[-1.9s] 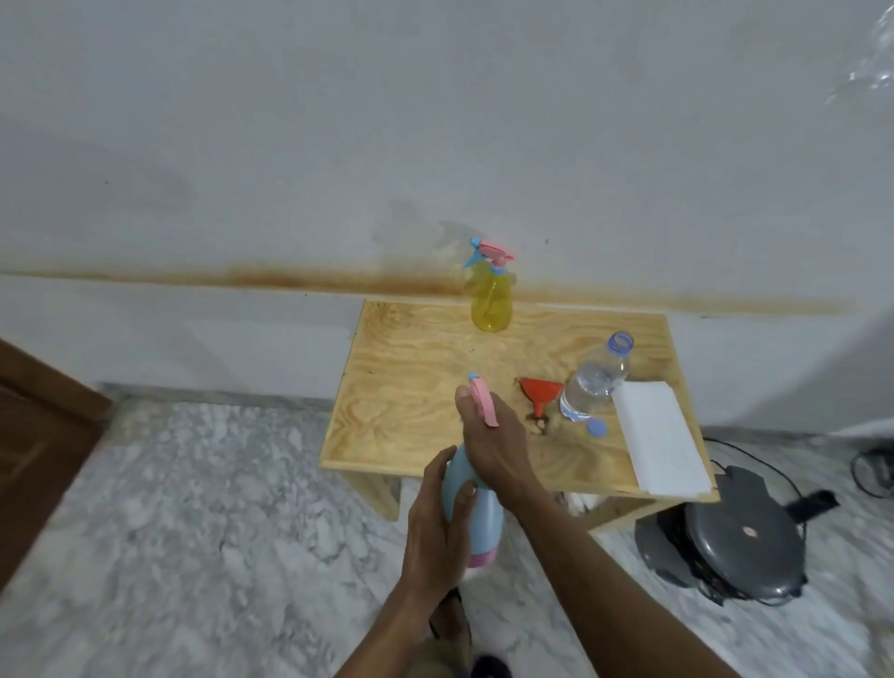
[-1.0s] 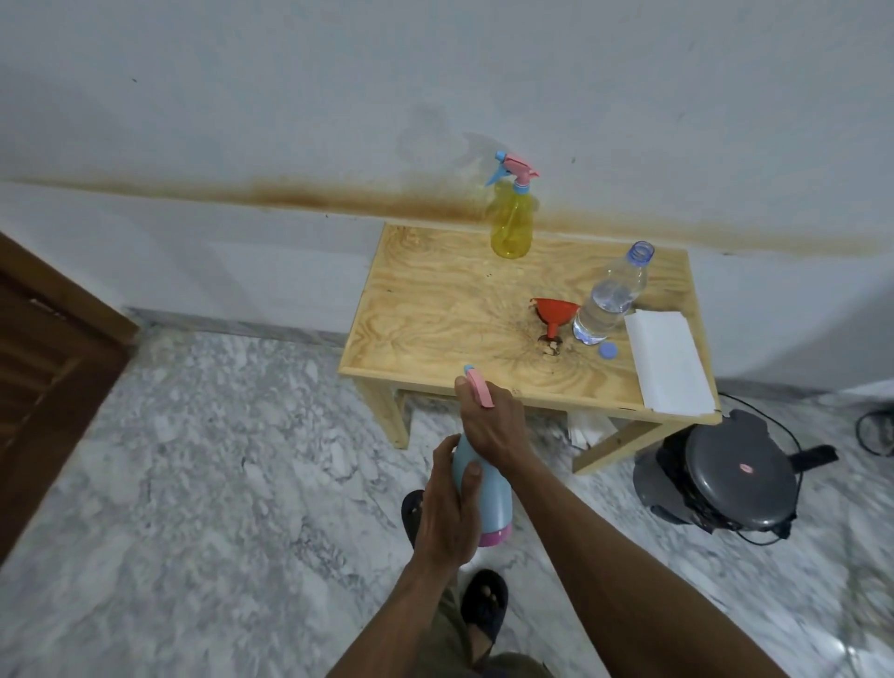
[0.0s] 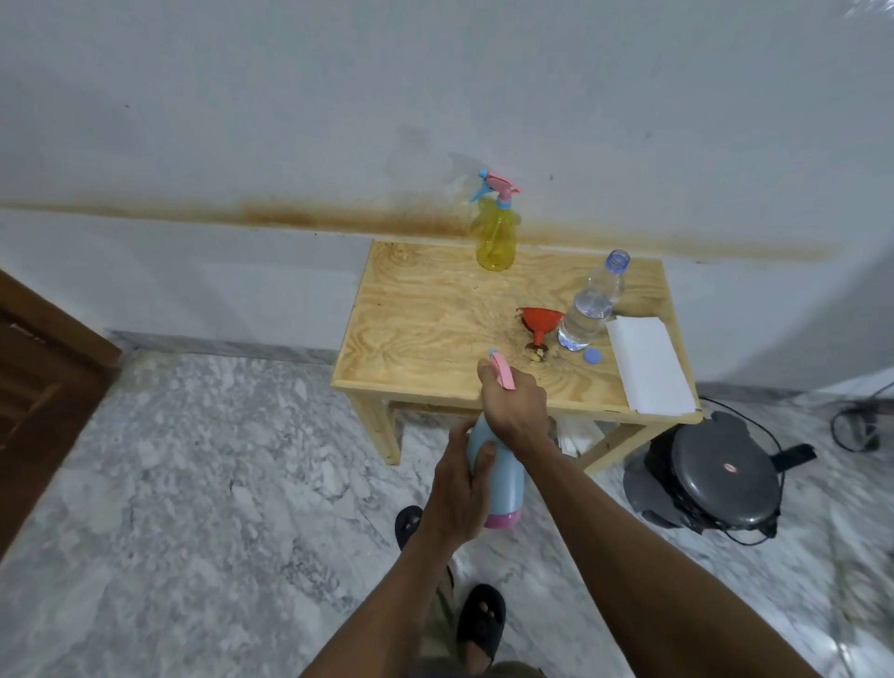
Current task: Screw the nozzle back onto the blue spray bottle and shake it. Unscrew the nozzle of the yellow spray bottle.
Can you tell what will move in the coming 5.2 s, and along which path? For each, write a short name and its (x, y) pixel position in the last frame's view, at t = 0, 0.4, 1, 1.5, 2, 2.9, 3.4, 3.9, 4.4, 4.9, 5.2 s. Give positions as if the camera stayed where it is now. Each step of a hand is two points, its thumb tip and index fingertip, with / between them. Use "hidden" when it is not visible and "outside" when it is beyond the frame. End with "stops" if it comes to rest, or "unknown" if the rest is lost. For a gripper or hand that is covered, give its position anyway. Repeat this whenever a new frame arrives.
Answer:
blue spray bottle: (499, 472) (457, 365) (407, 239) (411, 233) (412, 236) (419, 233) stops
yellow spray bottle: (496, 240) (496, 240) (496, 240) (496, 240) (496, 240) (489, 243) (487, 237) (459, 234) (429, 269) stops
pink and blue spray nozzle with tube: (499, 186) (499, 186) (499, 186) (499, 186) (499, 186) (502, 185) (503, 158) (461, 124) (414, 146) (436, 144) (445, 144)
left hand: (492, 442)/(487, 423) (481, 360)/(455, 323) (422, 234)/(397, 221) (420, 223)/(404, 214) (421, 230)/(403, 218) (499, 242)/(479, 225) (500, 227)/(486, 207) (463, 204)/(445, 187) (417, 223)/(407, 208) (417, 219)/(409, 209) (422, 221)/(415, 211)
right hand: (490, 360)/(486, 395) (444, 268)/(446, 299) (402, 203)/(409, 197) (411, 204)/(414, 194) (414, 204)/(416, 194) (497, 205)/(517, 204) (498, 187)/(506, 194) (460, 162)/(468, 170) (429, 187)/(440, 187) (434, 183)/(436, 185) (440, 182)/(442, 184)

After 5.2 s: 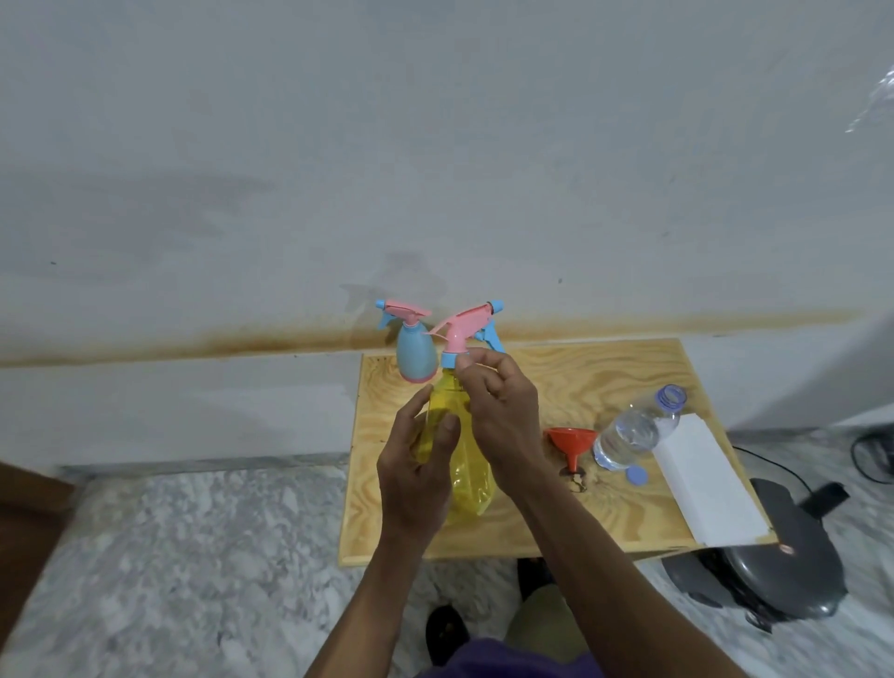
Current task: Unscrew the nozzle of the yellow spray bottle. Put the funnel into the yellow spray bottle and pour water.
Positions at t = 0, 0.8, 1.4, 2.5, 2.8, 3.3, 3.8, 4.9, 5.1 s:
yellow spray bottle: (462, 450) (452, 455) (429, 477) (463, 469) (469, 478) stops
pink and blue spray nozzle with tube: (468, 324) (448, 332) (563, 297) (522, 392) (528, 433) stops
red funnel: (570, 443) (570, 443) (570, 443) (570, 443) (570, 443) (560, 423) (488, 406) (474, 432) (474, 432)
left hand: (448, 415)/(431, 386) (453, 441)/(428, 406) (443, 463)/(406, 430) (483, 476)/(456, 436) (485, 473)/(462, 432) (485, 462)/(461, 431) (485, 462)/(456, 435) (510, 463)/(433, 401) (515, 458)/(445, 404)
right hand: (462, 357)/(462, 352) (456, 357)/(464, 355) (572, 331)/(573, 333) (521, 434)/(525, 433) (563, 437)/(586, 426) (553, 432)/(565, 437) (502, 423)/(505, 416) (622, 431)/(679, 439) (616, 418)/(673, 411)

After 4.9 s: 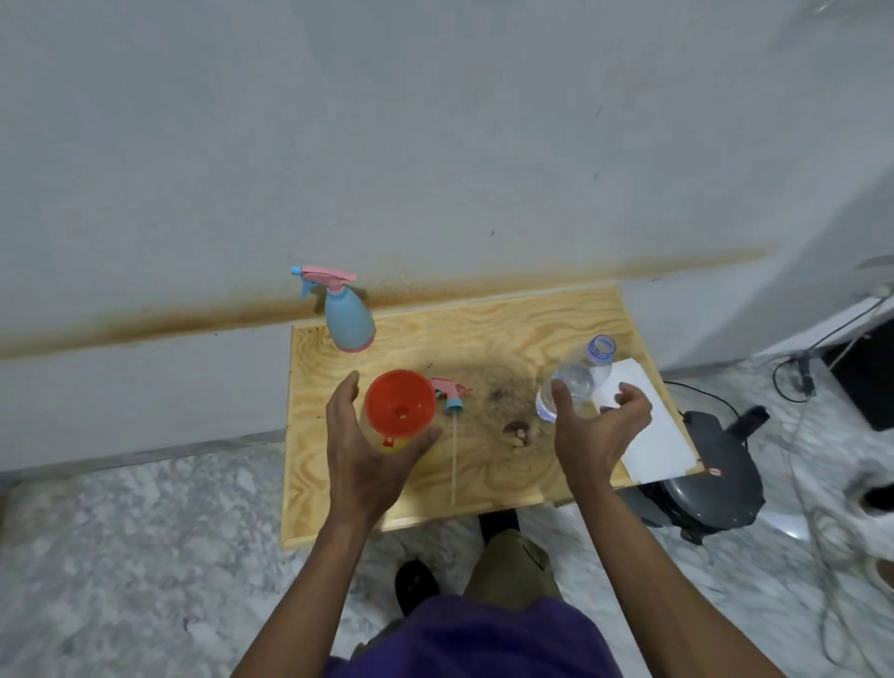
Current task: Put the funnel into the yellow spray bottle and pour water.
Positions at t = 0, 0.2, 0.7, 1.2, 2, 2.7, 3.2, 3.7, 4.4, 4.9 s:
clear plastic water bottle: (573, 382) (575, 380) (562, 366) (491, 356) (474, 387) (472, 389) (474, 389) (475, 387) (477, 390) (505, 391)
left hand: (438, 433)/(354, 375) (443, 427)/(369, 376) (438, 416)/(371, 376) (433, 416)/(369, 370) (425, 424)/(371, 371) stops
right hand: (556, 386)/(611, 388) (550, 373)/(606, 361) (540, 353)/(590, 329) (465, 347)/(494, 278) (470, 420)/(443, 354) (466, 421)/(439, 356) (468, 419)/(441, 353) (470, 420)/(440, 353) (472, 422)/(442, 353) (477, 391)/(493, 317)

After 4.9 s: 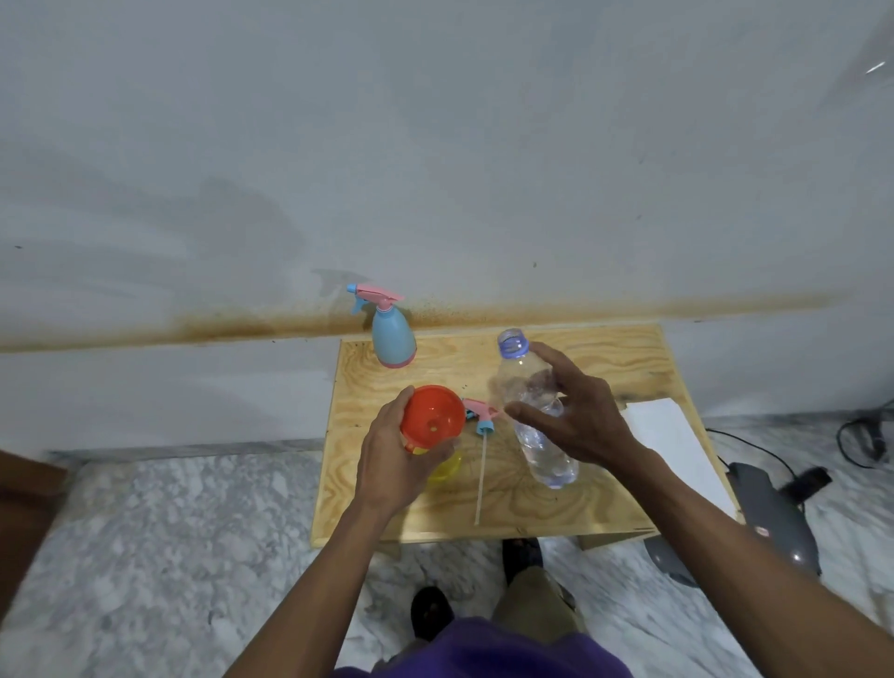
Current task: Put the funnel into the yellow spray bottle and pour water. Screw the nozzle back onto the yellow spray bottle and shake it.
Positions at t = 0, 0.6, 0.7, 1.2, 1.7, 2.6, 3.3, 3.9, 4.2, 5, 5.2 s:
yellow spray bottle: (444, 464) (444, 464) (444, 464) (444, 464) (444, 464) (444, 464) (444, 464) (435, 446) (426, 442) (452, 384) (452, 377)
pink and blue spray nozzle with tube: (481, 412) (481, 412) (481, 412) (481, 412) (481, 412) (481, 412) (481, 412) (474, 408) (472, 407) (550, 101) (508, 132)
red funnel: (432, 415) (432, 415) (432, 414) (431, 415) (473, 358) (544, 413) stops
clear plastic water bottle: (535, 412) (594, 404) (597, 407) (597, 406) (600, 405) (613, 395) (597, 401) stops
left hand: (459, 440)/(414, 385) (458, 438)/(410, 384) (457, 439)/(410, 384) (457, 441)/(406, 384) (504, 367)/(455, 337) (568, 405)/(545, 414) (481, 491)/(467, 501) (456, 442)/(422, 416) (446, 432)/(412, 410) (466, 366)/(431, 332) (466, 359)/(430, 325)
right hand: (508, 409)/(528, 342) (577, 391)/(620, 368) (581, 392)/(626, 372) (581, 397)/(626, 374) (584, 409)/(625, 377) (604, 412)/(628, 377) (541, 441)/(547, 441) (478, 420)/(487, 421) (478, 417)/(487, 419) (543, 155)/(544, 150) (509, 187)/(512, 177)

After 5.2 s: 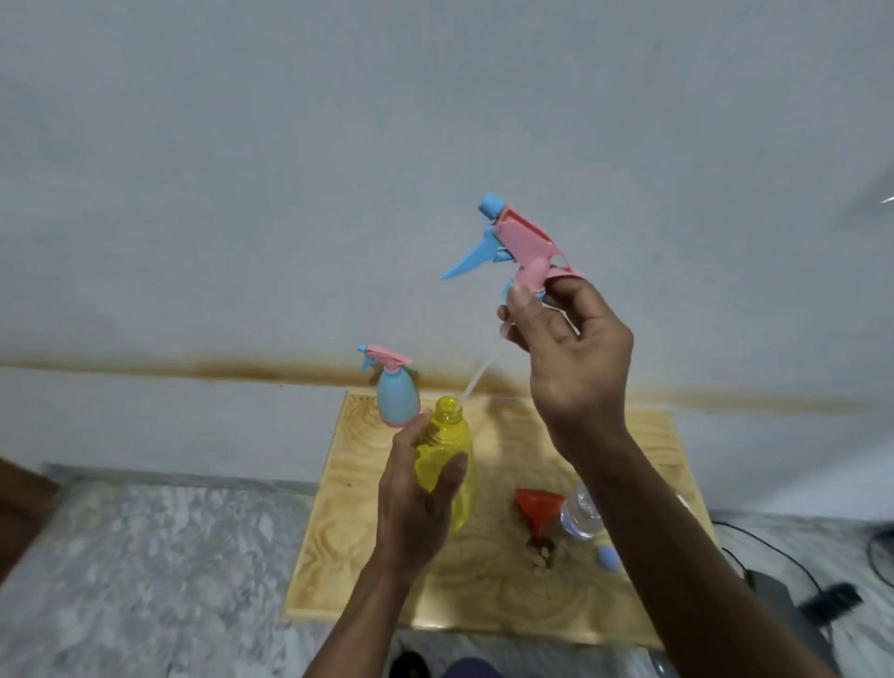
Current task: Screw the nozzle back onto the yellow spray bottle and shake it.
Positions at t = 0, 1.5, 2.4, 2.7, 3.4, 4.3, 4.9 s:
yellow spray bottle: (447, 461) (414, 442) (431, 450) (436, 452) (434, 466) (466, 663) outside
pink and blue spray nozzle with tube: (521, 245) (430, 319) (427, 333) (439, 326) (450, 346) (492, 529) outside
left hand: (461, 452)/(430, 409) (420, 410)/(398, 372) (433, 417)/(417, 380) (439, 421)/(423, 382) (443, 431)/(424, 396) (459, 614)/(455, 562) outside
right hand: (517, 295)/(522, 285) (423, 363)/(410, 352) (445, 368)/(434, 349) (448, 368)/(436, 351) (444, 383)/(435, 376) (469, 514)/(465, 530) outside

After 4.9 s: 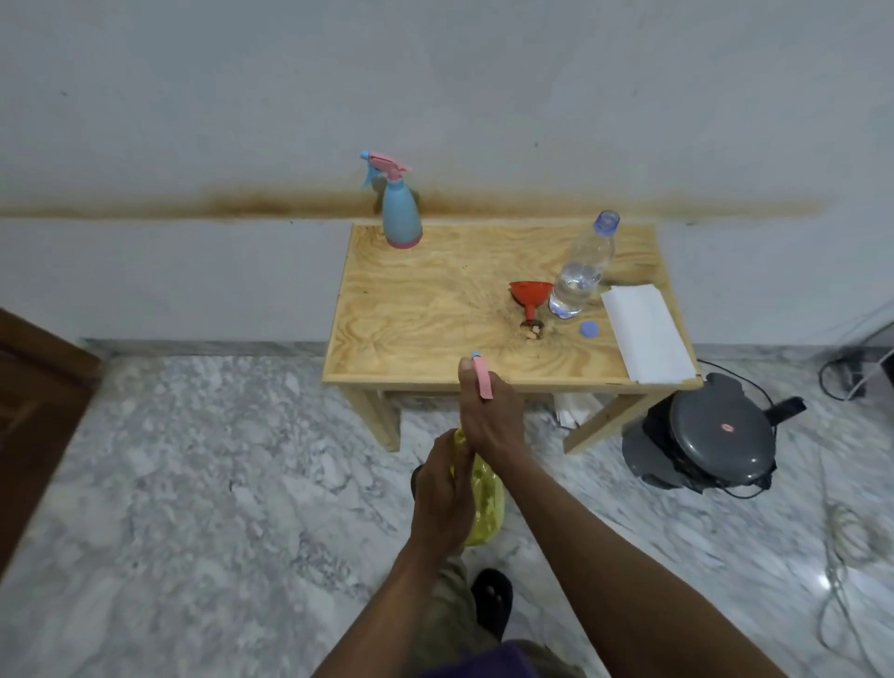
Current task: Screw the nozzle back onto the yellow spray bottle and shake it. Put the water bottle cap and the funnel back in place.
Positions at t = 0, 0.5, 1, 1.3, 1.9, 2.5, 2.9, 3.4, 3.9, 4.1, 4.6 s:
yellow spray bottle: (481, 496) (490, 517) (460, 507) (501, 486) (511, 472) (485, 294) (472, 204) (472, 198) (474, 197) (475, 210) (485, 212)
pink and blue spray nozzle with tube: (482, 376) (486, 395) (441, 384) (501, 369) (517, 356) (476, 208) (474, 141) (472, 149) (479, 151) (481, 167) (482, 156)
left hand: (462, 440)/(474, 444) (460, 459)/(481, 461) (423, 449)/(443, 472) (467, 434)/(486, 448) (480, 417)/(496, 443) (490, 282)/(477, 256) (480, 212)/(460, 193) (480, 206)/(466, 203) (480, 213)/(466, 205) (481, 214)/(467, 203) (529, 242)/(514, 217)
right hand: (468, 358)/(471, 403) (472, 377)/(472, 415) (426, 368)/(430, 404) (486, 353)/(482, 388) (493, 345)/(493, 379) (463, 229)/(470, 226) (468, 159)/(480, 150) (474, 165)/(480, 157) (480, 163)/(490, 149) (502, 158)/(514, 137) (660, 193)/(657, 187)

